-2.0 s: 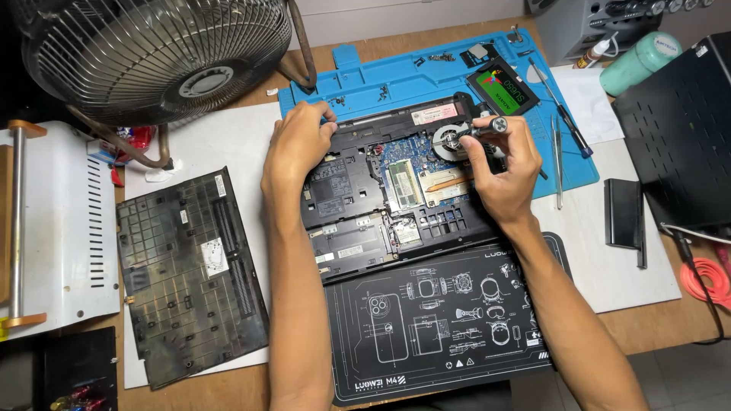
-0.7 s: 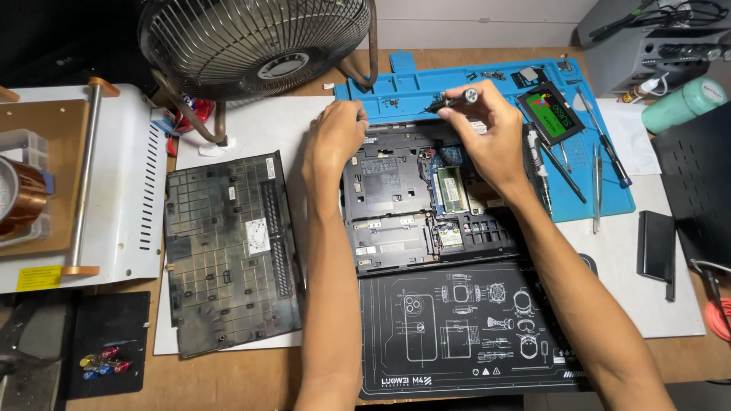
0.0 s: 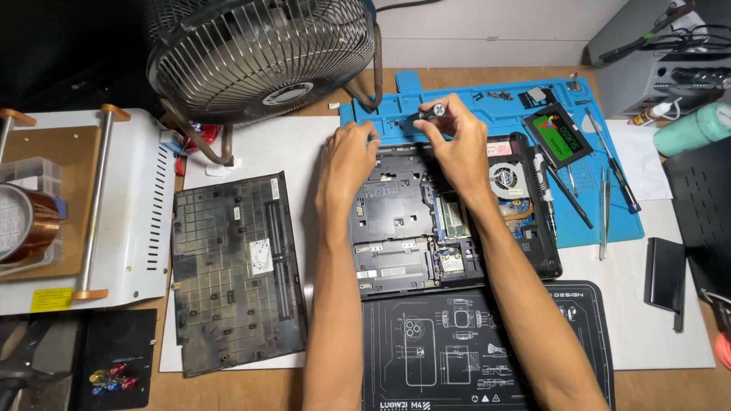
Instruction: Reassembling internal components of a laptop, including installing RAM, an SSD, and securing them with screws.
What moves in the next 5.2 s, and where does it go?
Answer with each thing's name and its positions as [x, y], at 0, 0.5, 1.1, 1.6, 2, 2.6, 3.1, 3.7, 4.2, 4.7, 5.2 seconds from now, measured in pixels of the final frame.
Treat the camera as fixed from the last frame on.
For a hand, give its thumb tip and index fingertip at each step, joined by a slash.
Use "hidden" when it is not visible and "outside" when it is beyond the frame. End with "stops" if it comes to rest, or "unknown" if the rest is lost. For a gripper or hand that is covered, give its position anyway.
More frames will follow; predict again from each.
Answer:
black precision screwdriver with silver cap: [425, 114] [424, 106] [432, 108] [429, 109] [426, 111] [431, 109] [429, 111] [414, 120] [402, 121] stops
left hand: [374, 142]/[376, 144] [377, 136]/[378, 142] [385, 137]/[384, 126] [383, 125]/[386, 125] [389, 122]/[387, 123] [388, 126]/[390, 125] [383, 125]/[388, 119] [374, 130]/[390, 112] [385, 130]/[402, 118] [383, 129]/[401, 119] [377, 128]/[396, 114]
right hand: [417, 122]/[423, 110] [415, 112]/[427, 101] [428, 112]/[439, 103] [428, 107]/[436, 100] [426, 112]/[434, 104] [432, 110]/[440, 101] [429, 113]/[438, 103] [411, 129]/[410, 113] [402, 131]/[410, 110] [406, 129]/[417, 121] [403, 131]/[412, 123]

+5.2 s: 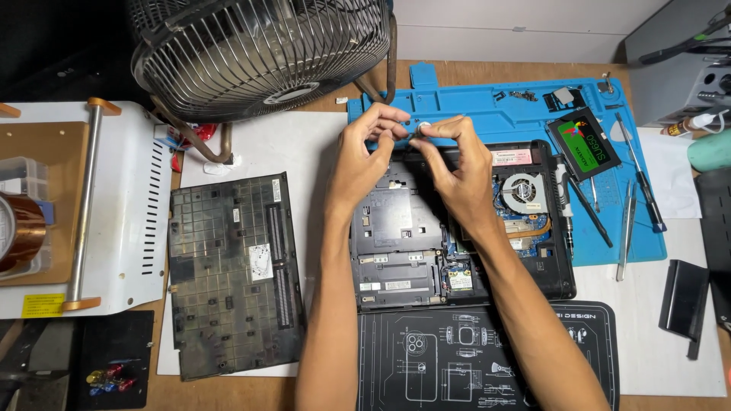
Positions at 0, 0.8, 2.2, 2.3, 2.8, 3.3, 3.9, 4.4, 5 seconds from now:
black precision screwdriver with silver cap: [418, 134] [434, 124] [446, 119] [446, 118] [440, 124] [443, 124] [423, 149] [413, 155] [406, 152]
left hand: [387, 134]/[409, 119] [384, 133]/[406, 120] [403, 139]/[407, 136] [402, 138]/[406, 137] [406, 143]/[408, 141] [377, 119]/[372, 136] [365, 113]/[369, 155] [352, 104]/[364, 151] [352, 107]/[365, 153]
right hand: [417, 140]/[427, 133] [432, 123]/[451, 96] [461, 111]/[476, 92] [460, 111]/[474, 91] [446, 119]/[480, 96] [457, 119]/[476, 110] [430, 152]/[444, 149] [417, 158]/[427, 162] [409, 156]/[422, 156]

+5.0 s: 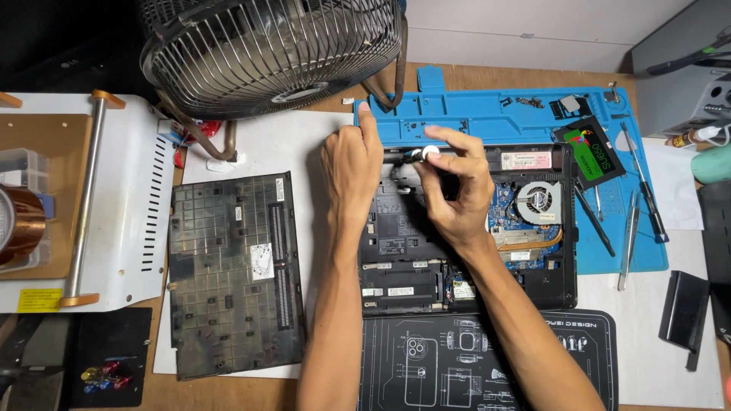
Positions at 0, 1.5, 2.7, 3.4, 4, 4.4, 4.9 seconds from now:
black precision screwdriver with silver cap: [416, 155] [418, 150] [453, 132] [507, 121] [486, 259] [476, 264] [467, 265]
left hand: [362, 108]/[372, 154] [376, 123]/[376, 165] [411, 153]/[409, 130] [452, 134]/[453, 138] [439, 147]/[426, 116] [425, 166]/[410, 143] [425, 165]/[410, 144]
right hand: [418, 160]/[431, 160] [417, 152]/[432, 148] [466, 127]/[496, 113] [527, 120]/[561, 113] [501, 260]/[526, 262] [479, 267]/[500, 271] [471, 269]/[488, 271]

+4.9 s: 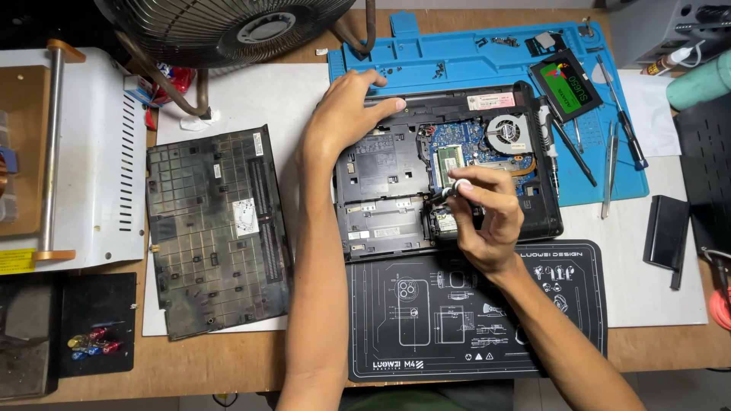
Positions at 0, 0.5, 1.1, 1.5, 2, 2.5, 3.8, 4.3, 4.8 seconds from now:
black precision screwdriver with silver cap: [448, 192] [455, 199] [445, 195] [447, 200] [450, 196] [442, 196] [436, 199] [444, 193] [463, 188]
left hand: [401, 103]/[385, 86] [401, 104]/[386, 84] [399, 100]/[387, 85] [375, 82]/[379, 78] [392, 73]/[396, 72] [380, 61]/[397, 70] [404, 187]/[412, 186] [420, 216]/[431, 208] [423, 215]/[430, 202]
right hand: [453, 198]/[468, 191] [443, 205]/[476, 201] [444, 209]/[465, 196] [433, 214]/[465, 201] [438, 209]/[465, 192] [445, 211]/[455, 187] [433, 203]/[440, 186] [439, 200]/[457, 180] [454, 196]/[488, 171]

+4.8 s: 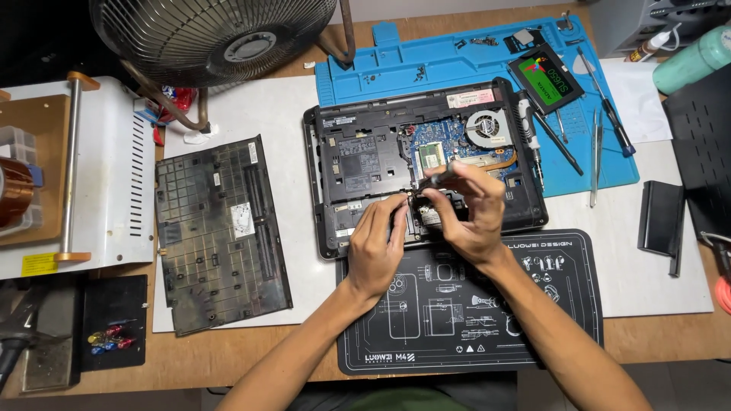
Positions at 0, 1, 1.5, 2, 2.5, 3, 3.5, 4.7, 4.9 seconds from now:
black precision screwdriver with silver cap: [435, 180] [450, 201] [438, 215] [432, 219] [431, 215] [429, 217] [427, 218] [428, 223] [429, 225]
left hand: [402, 209]/[408, 196] [388, 214]/[405, 191] [389, 219]/[412, 200] [391, 220]/[412, 203] [391, 222]/[412, 205] [390, 222]/[411, 204] [394, 222]/[415, 206] [368, 79]/[362, 80] [366, 74]/[362, 76]
right hand: [429, 189]/[456, 162] [447, 211]/[478, 187] [432, 225]/[448, 211] [426, 226]/[440, 216] [426, 221]/[440, 209] [423, 224]/[438, 212] [424, 224]/[433, 212] [416, 235]/[433, 224] [417, 234]/[432, 225]

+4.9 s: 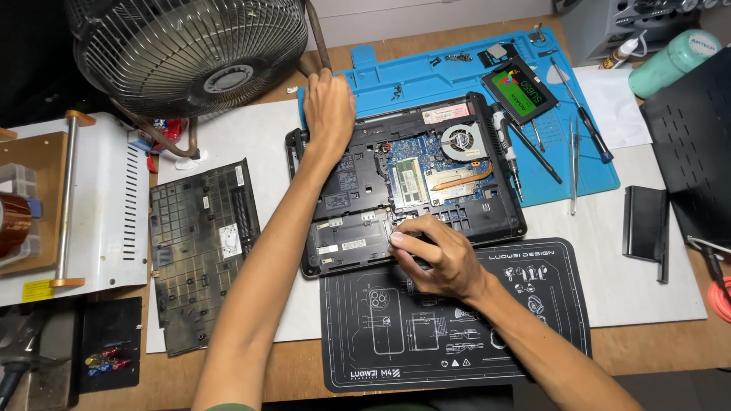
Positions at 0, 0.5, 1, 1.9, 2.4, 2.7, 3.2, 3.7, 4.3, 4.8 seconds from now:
black precision screwdriver with silver cap: [401, 239] [402, 239] [418, 201] [393, 64] [393, 65] [391, 66] [396, 59] [404, 56] [435, 72] [422, 73]
left hand: [346, 94]/[343, 96] [340, 101]/[338, 100] [366, 118]/[374, 107] [370, 110]/[378, 101] [371, 108]/[381, 100] [375, 102]/[380, 98] [375, 100]/[378, 92] [381, 101]/[381, 95] [381, 132]/[375, 113] [384, 138]/[377, 122]
right hand: [393, 248]/[400, 239] [394, 248]/[403, 241] [406, 204]/[434, 171] [386, 77]/[388, 59] [385, 78]/[386, 60] [382, 79]/[384, 61] [385, 75]/[389, 56] [388, 70]/[402, 57] [428, 86]/[429, 73] [414, 91]/[423, 55]

